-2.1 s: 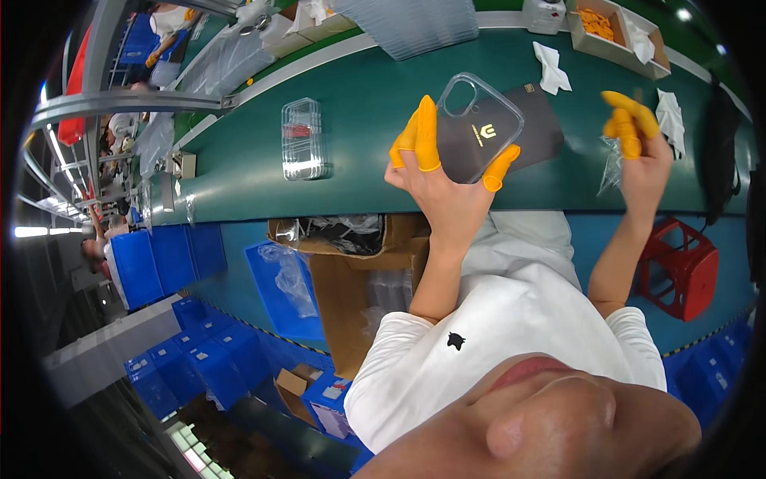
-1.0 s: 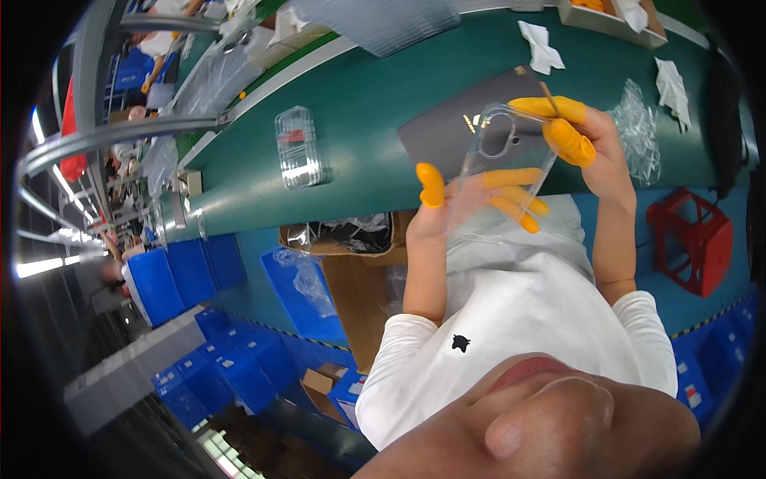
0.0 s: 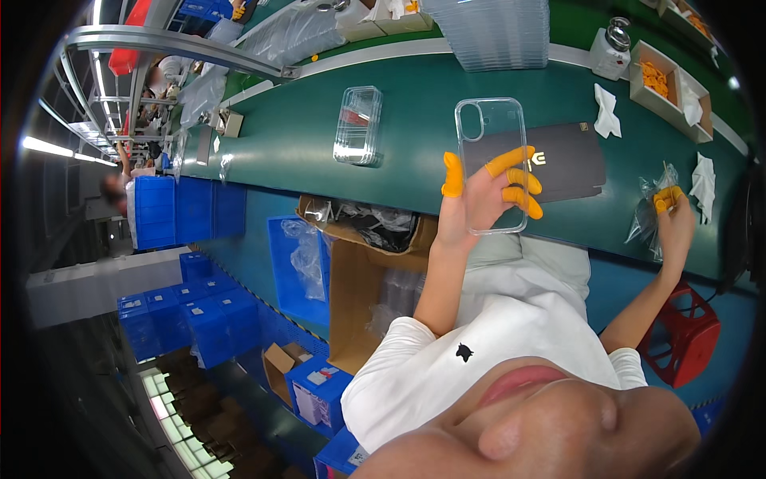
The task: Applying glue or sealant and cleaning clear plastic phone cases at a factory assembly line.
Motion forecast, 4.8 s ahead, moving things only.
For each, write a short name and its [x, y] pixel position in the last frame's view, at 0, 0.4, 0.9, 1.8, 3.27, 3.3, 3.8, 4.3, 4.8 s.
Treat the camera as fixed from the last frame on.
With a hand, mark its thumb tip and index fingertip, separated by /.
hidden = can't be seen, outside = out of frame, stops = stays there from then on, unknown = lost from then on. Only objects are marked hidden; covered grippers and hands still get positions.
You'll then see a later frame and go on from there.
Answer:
clear plastic phone case: [492, 165] [469, 160] [474, 165] [540, 182] [526, 177] [532, 177] [527, 185] [520, 185] [510, 181]
thin wooden stick: hidden hidden hidden [622, 116] [635, 133] [635, 136] [562, 147] [567, 151] [562, 190]
left hand: [441, 155]/[529, 153] [421, 159]/[502, 145] [424, 162]/[508, 150] [505, 172]/[564, 164] [498, 176]/[549, 171] [500, 175]/[550, 171] [497, 177]/[546, 173] [487, 172]/[543, 173] [485, 183]/[524, 166]
right hand: [667, 205]/[672, 196] [670, 223]/[672, 215] [680, 208]/[683, 196] [548, 94]/[557, 106] [611, 96]/[590, 106] [611, 108]/[595, 109] [548, 133]/[540, 118] [548, 139]/[537, 119] [547, 149]/[549, 127]

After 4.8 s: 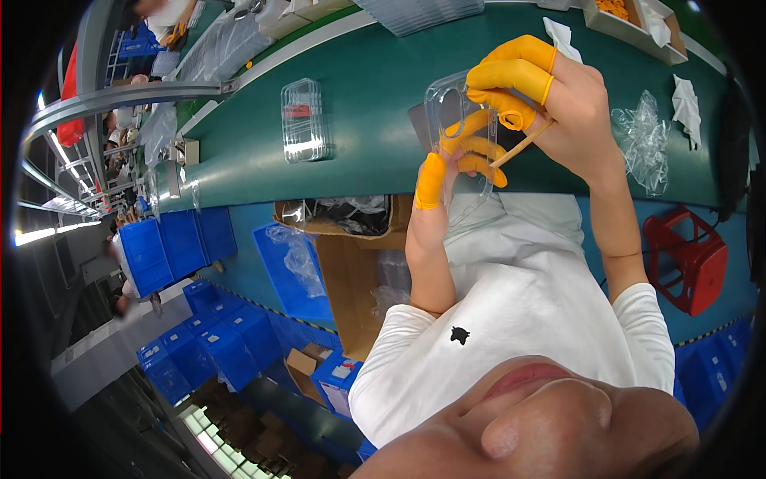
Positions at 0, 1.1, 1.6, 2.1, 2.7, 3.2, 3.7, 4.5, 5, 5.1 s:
clear plastic phone case: [461, 144] [395, 132] [282, 191] [427, 136] [479, 143] [497, 149] [529, 121] [505, 91] [231, 158] [251, 147]
thin wooden stick: [522, 143] hidden [620, 187] [665, 110] [675, 117] [578, 84] [588, 80] [601, 75] [607, 43] [607, 47]
clear protective film: hidden [443, 147] [552, 211] [638, 139] hidden hidden hidden hidden hidden hidden
left hand: [432, 153]/[477, 122] [393, 151]/[426, 94] [289, 196]/[317, 128] [378, 135]/[467, 97] [420, 146]/[515, 130] [441, 136]/[513, 117] [393, 181]/[381, 104] [523, 160]/[438, 89] [297, 158]/[233, 172] [296, 152]/[238, 161]
right hand: [494, 99]/[489, 74] [463, 136]/[458, 116] [586, 179]/[583, 166] [656, 124]/[665, 111] [649, 105]/[649, 88] [545, 95]/[526, 94] [598, 49]/[583, 69] [572, 60]/[557, 63] [575, 54]/[568, 37] [578, 58]/[573, 40]

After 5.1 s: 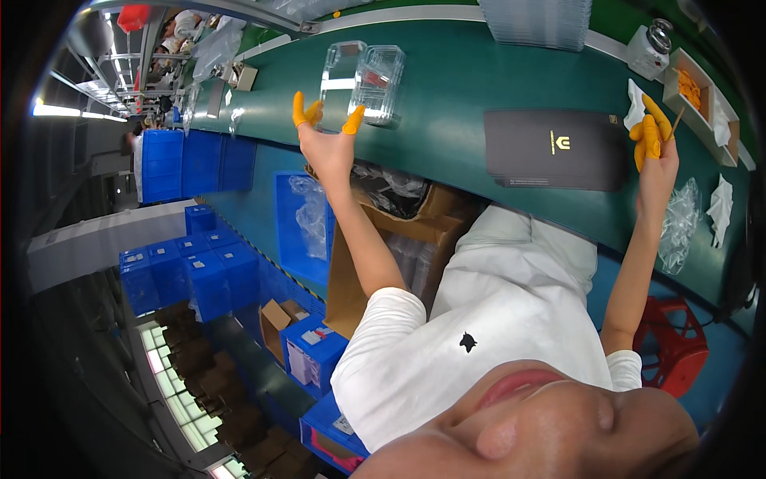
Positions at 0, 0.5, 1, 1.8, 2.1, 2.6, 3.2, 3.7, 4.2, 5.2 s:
clear plastic phone case: [341, 84] [370, 80] [374, 81] [377, 80] [377, 76] [392, 81] stops
thin wooden stick: [674, 126] [674, 127] [672, 129] [672, 129] [674, 127] [667, 130] [662, 126] [662, 127] [660, 126] [676, 156]
left hand: [362, 109]/[300, 98] [384, 101]/[331, 88] [388, 102]/[335, 87] [390, 115]/[345, 99] [390, 113]/[343, 92] [394, 119]/[341, 88] [397, 67]/[355, 44] [394, 67]/[354, 45] [419, 42]/[376, 2] [604, 192]/[587, 112]
right hand: [647, 125]/[647, 108] [644, 130]/[649, 114] [642, 131]/[648, 113] [642, 130]/[647, 113] [644, 129]/[649, 112] [638, 129]/[643, 110] [635, 130]/[640, 108] [634, 131]/[640, 110] [634, 134]/[638, 111] [650, 146]/[646, 117]

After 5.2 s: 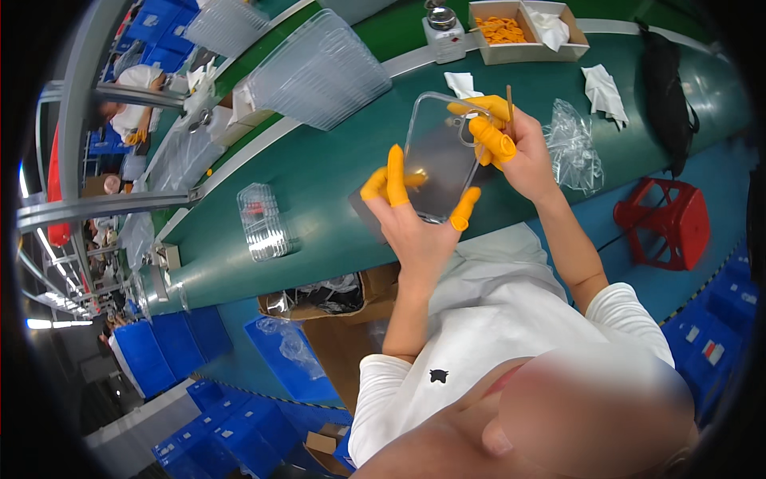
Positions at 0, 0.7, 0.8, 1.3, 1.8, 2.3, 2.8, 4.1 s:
clear plastic phone case: [442, 157] [449, 210] [452, 212] [452, 215] [447, 214] [408, 191] [408, 198] [413, 197]
thin wooden stick: [510, 110] [538, 148] [513, 149] [512, 169] [513, 149] [436, 193] hidden [425, 217]
left hand: [472, 193]/[404, 150] [382, 211]/[477, 175] [383, 215]/[476, 173] [409, 227]/[458, 169] [390, 225]/[456, 170] [413, 219]/[411, 185] [362, 217]/[401, 160] [447, 225]/[429, 195]
right hand: [478, 126]/[464, 103] [557, 124]/[494, 119] [505, 131]/[471, 137] [458, 151]/[456, 143] [480, 141]/[468, 151] [431, 197]/[419, 160] [734, 131]/[725, 128] [428, 207]/[411, 180]

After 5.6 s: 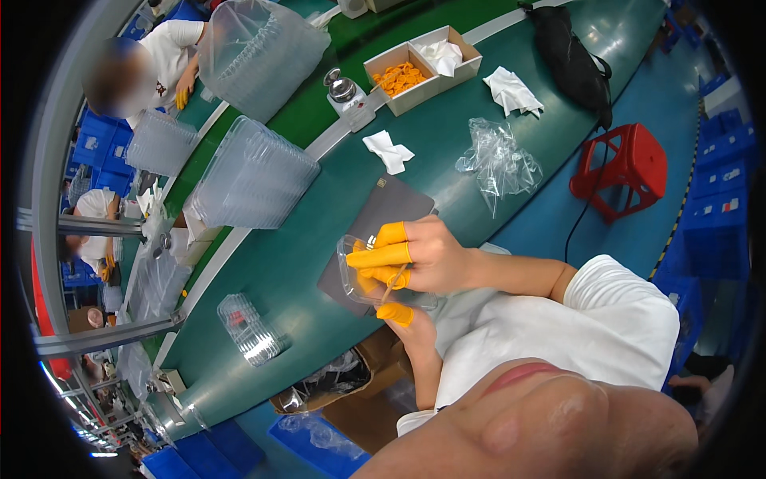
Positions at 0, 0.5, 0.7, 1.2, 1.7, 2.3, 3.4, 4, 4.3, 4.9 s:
clear plastic phone case: [361, 273] [405, 260] [409, 259] [381, 263] [382, 264] [336, 284] [298, 323] [325, 303] [350, 278] [378, 263]
thin wooden stick: [393, 283] hidden hidden hidden hidden hidden [562, 112] [537, 86] [525, 74] [404, 207]
clear protective film: hidden hidden hidden hidden hidden [372, 300] [525, 218] [504, 149] hidden hidden
left hand: [398, 289]/[373, 268] [399, 290]/[384, 239] [407, 291]/[389, 252] [378, 300]/[379, 233] [385, 292]/[375, 235] [312, 320]/[335, 241] [271, 361]/[279, 291] [304, 328]/[314, 270] [385, 291]/[327, 265] [412, 273]/[350, 263]
right hand: [379, 279]/[358, 260] [394, 244]/[386, 226] [389, 243]/[391, 227] [389, 244]/[387, 225] [373, 247]/[367, 231] [388, 305]/[380, 287] [537, 147]/[510, 135] [508, 121]/[503, 104] [517, 98]/[508, 81] [403, 233]/[382, 214]

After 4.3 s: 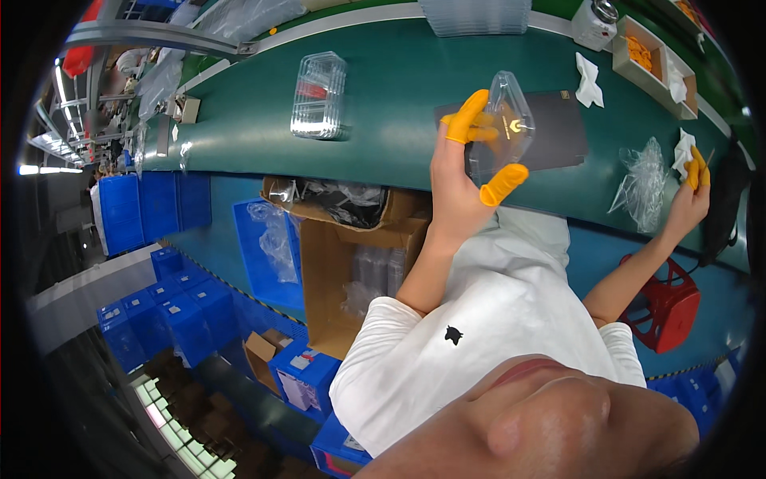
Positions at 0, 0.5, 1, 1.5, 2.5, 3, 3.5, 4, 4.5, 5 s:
clear plastic phone case: [500, 134] [529, 148] [546, 181] [559, 186] [558, 182] [556, 179] [554, 176] [556, 175] [547, 163] [547, 155]
thin wooden stick: [706, 163] [595, 134] [628, 115] [656, 164] [650, 171] [664, 176] [626, 173] [631, 178] [618, 211] [584, 209]
left hand: [527, 176]/[482, 104] [543, 185]/[505, 123] [502, 149]/[572, 179] [522, 161]/[586, 186] [539, 191]/[557, 201] [530, 172]/[571, 176] [517, 179]/[547, 183] [527, 169]/[571, 168] [529, 167]/[561, 158] [529, 167]/[556, 154]
right hand: [688, 167]/[693, 150] [577, 150]/[569, 118] [622, 133]/[608, 117] [683, 134]/[614, 131] [612, 112]/[607, 122] [653, 129]/[620, 139] [590, 140]/[598, 126] [581, 138]/[584, 117] [581, 147]/[590, 124] [573, 155]/[587, 140]

